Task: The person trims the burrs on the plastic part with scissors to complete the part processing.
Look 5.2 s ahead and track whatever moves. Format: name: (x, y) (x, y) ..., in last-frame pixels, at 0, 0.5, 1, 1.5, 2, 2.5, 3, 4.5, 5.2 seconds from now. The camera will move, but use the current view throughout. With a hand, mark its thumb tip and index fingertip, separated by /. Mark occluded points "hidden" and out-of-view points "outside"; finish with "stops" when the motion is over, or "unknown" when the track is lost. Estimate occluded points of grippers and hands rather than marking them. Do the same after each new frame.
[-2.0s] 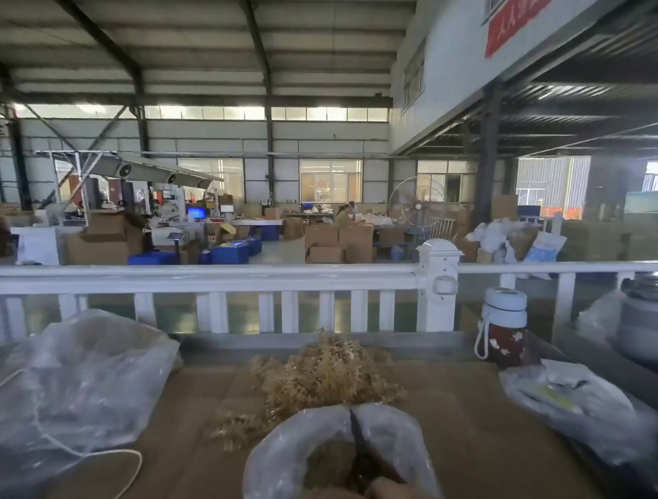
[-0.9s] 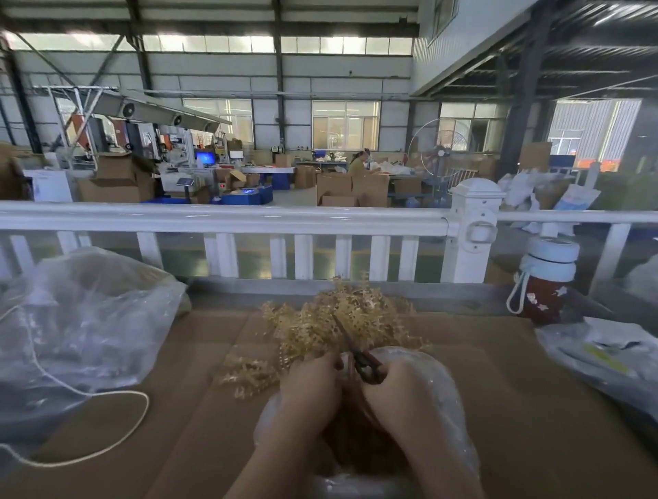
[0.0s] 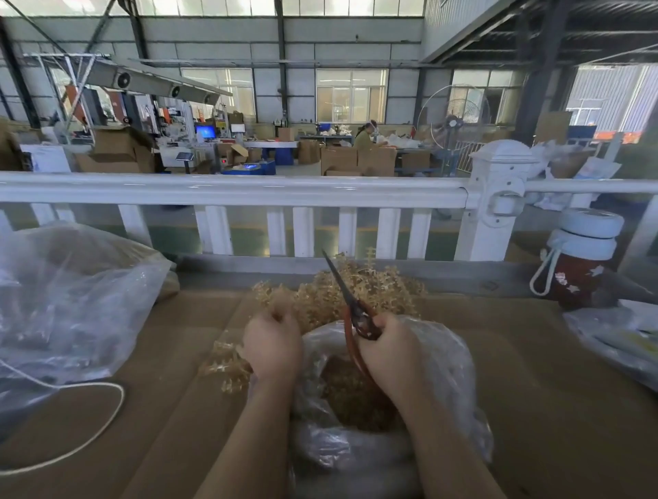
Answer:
red-handled scissors: (357, 311) (368, 299) (373, 282) (399, 287) (381, 289) (403, 287) (390, 290) (360, 323) (360, 324)
golden branched plastic part: (281, 306) (326, 299) (351, 271) (350, 307) (350, 308) (350, 305) (351, 319) (325, 328) (323, 327)
open clear plastic bag of small golden pieces: (377, 399) (368, 415) stops
left hand: (281, 301)/(287, 311) (321, 303)/(331, 307) (339, 290)/(340, 285) (337, 319)/(352, 327) (350, 305)/(352, 304) (329, 309)/(334, 308) (361, 324)/(348, 329) (324, 310)/(318, 308) (326, 310)/(323, 309)
right hand: (350, 330)/(359, 329) (345, 312)/(352, 320) (355, 301)/(353, 312) (367, 310)/(375, 306) (352, 321)/(356, 309) (371, 303)/(374, 306) (354, 318)/(370, 314) (341, 360)/(373, 341) (339, 357)/(379, 345)

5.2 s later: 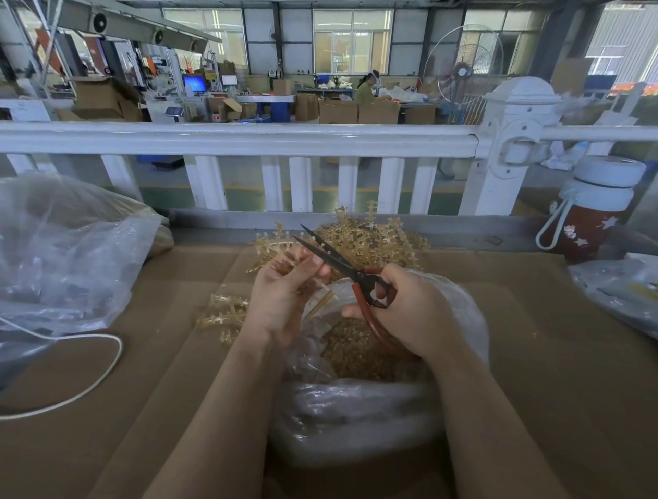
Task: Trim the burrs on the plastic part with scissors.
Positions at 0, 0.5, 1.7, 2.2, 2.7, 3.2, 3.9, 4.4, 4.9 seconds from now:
red-handled scissors: (361, 277) (363, 276) (365, 275) (363, 277) (363, 279) (372, 269) (374, 263) (378, 260) (365, 276)
golden branched plastic part: (322, 280) (322, 280) (326, 285) (326, 286) (326, 286) (332, 281) (349, 292) (334, 268) (316, 271)
left hand: (325, 262)/(322, 262) (327, 263)/(319, 264) (333, 267)/(330, 269) (329, 268)/(329, 267) (330, 270)/(326, 271) (333, 264)/(333, 270) (359, 281)/(352, 277) (332, 258)/(333, 271) (328, 251)/(321, 274)
right hand: (338, 309)/(379, 298) (339, 309)/(378, 298) (342, 303)/(378, 295) (344, 309)/(382, 298) (345, 309)/(377, 299) (347, 287)/(361, 284) (356, 286)/(363, 290) (351, 283)/(368, 277) (343, 302)/(360, 283)

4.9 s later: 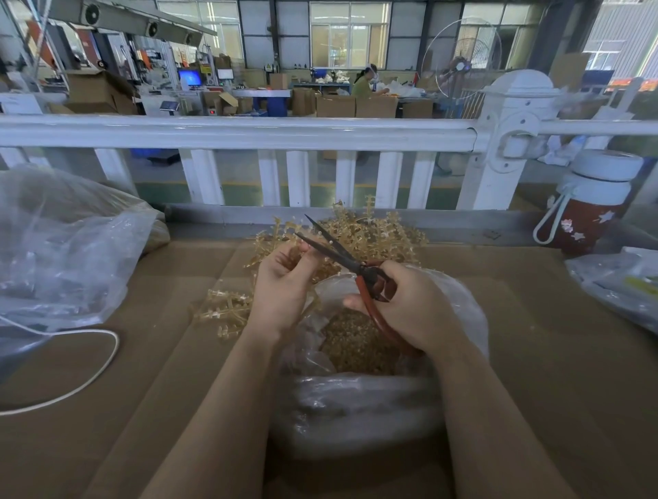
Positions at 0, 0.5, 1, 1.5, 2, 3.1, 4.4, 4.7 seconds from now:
left hand: (326, 246)/(319, 268) (322, 246)/(314, 269) (322, 251)/(313, 271) (332, 262)/(327, 270) (323, 252)/(326, 251) (319, 254)/(323, 255) stops
right hand: (341, 296)/(358, 278) (344, 300)/(367, 293) (339, 298)/(370, 297) (344, 295)/(368, 286) (344, 291)/(363, 276) (345, 294)/(369, 278) stops

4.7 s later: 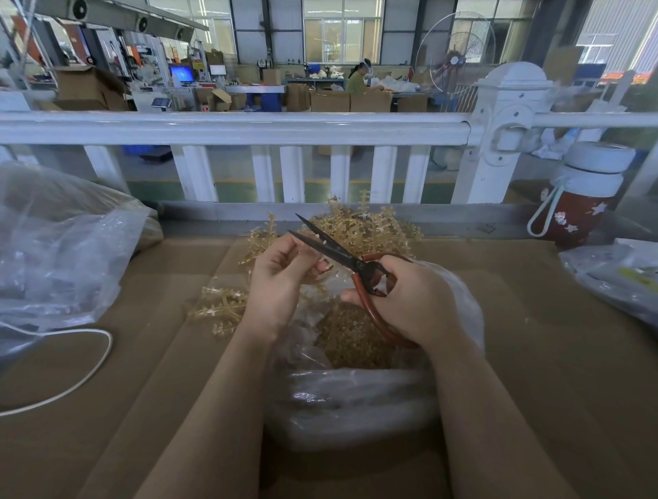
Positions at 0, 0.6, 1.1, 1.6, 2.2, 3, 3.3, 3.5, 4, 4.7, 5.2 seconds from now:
red-handled scissors: (359, 265) (359, 267) (360, 267) (361, 266) (373, 254) (414, 232) (404, 233) (390, 237) (372, 242) (363, 265) (362, 264)
golden branched plastic part: (319, 263) (319, 264) (320, 265) (322, 266) (331, 269) (340, 252) (336, 250) (330, 244) (319, 238) (310, 235) (305, 238)
left hand: (314, 252)/(323, 249) (316, 251)/(325, 250) (316, 251)/(323, 255) (322, 258)/(333, 255) (320, 250)/(325, 256) (359, 286)/(356, 276) (356, 277)/(357, 273) (344, 263)/(349, 265) (331, 256)/(327, 250) (323, 255)/(326, 248) (327, 255)/(323, 254)
right hand: (337, 290)/(364, 277) (338, 290)/(365, 284) (337, 292)/(363, 285) (339, 290)/(362, 282) (345, 273)/(363, 276) (378, 244)/(371, 268) (371, 249)/(369, 266) (360, 261)/(363, 264) (341, 268)/(358, 263) (342, 291)/(363, 273) (339, 291)/(362, 273)

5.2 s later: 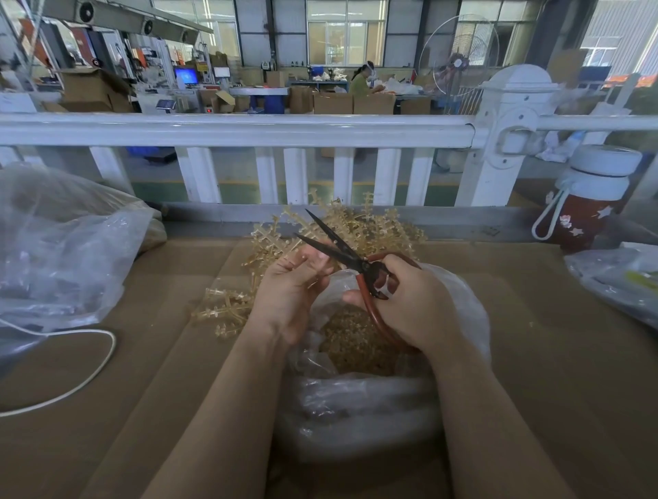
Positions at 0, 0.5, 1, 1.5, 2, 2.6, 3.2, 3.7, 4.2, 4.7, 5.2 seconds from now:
red-handled scissors: (365, 266) (365, 267) (372, 254) (373, 247) (373, 248) (367, 266) (365, 264) (364, 264) (370, 259) (378, 249) (373, 258)
golden branched plastic part: (308, 241) (308, 238) (313, 235) (325, 242) (329, 244) (311, 245) (308, 241) (309, 241) (321, 241) (337, 249) (317, 254)
left hand: (330, 258)/(326, 257) (328, 254)/(330, 256) (333, 258)/(334, 251) (344, 261)/(343, 253) (340, 253)/(340, 255) (322, 252)/(329, 247) (323, 248)/(328, 242) (321, 248)/(324, 246) (323, 253)/(328, 251) (334, 252)/(335, 256) (319, 249)/(318, 248)
right hand: (342, 293)/(365, 276) (343, 290)/(366, 277) (346, 275)/(359, 269) (349, 273)/(360, 271) (354, 271)/(362, 269) (343, 291)/(369, 275) (348, 281)/(376, 279) (347, 281)/(375, 282) (349, 279)/(368, 287) (359, 269)/(368, 276) (349, 277)/(373, 267)

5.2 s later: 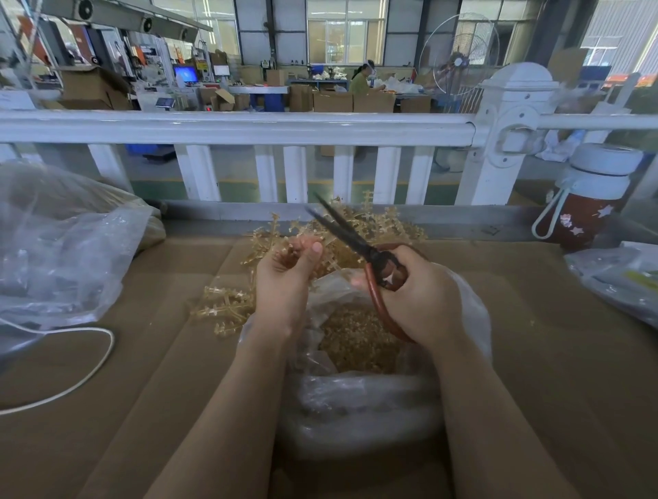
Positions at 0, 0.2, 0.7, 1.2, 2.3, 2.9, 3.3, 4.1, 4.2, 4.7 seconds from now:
red-handled scissors: (373, 256) (365, 263) (361, 265) (361, 264) (361, 263) (361, 264) (374, 248) (370, 254) (368, 260) (362, 266)
golden branched plastic part: (317, 252) (314, 252) (317, 255) (318, 254) (321, 255) (322, 255) (341, 256) (326, 263) stops
left hand: (319, 246)/(318, 246) (318, 247)/(318, 252) (324, 258)/(326, 257) (328, 252)/(328, 250) (329, 255)/(326, 255) (328, 255)/(326, 255) (335, 258)/(335, 253) (313, 244)/(320, 240) stops
right hand: (349, 275)/(372, 265) (344, 284)/(368, 270) (341, 283)/(374, 283) (339, 283)/(368, 281) (340, 282)/(369, 280) (339, 281)/(363, 274) (350, 268)/(362, 275) (343, 277)/(370, 262) (342, 281)/(368, 265) (340, 286)/(370, 278)

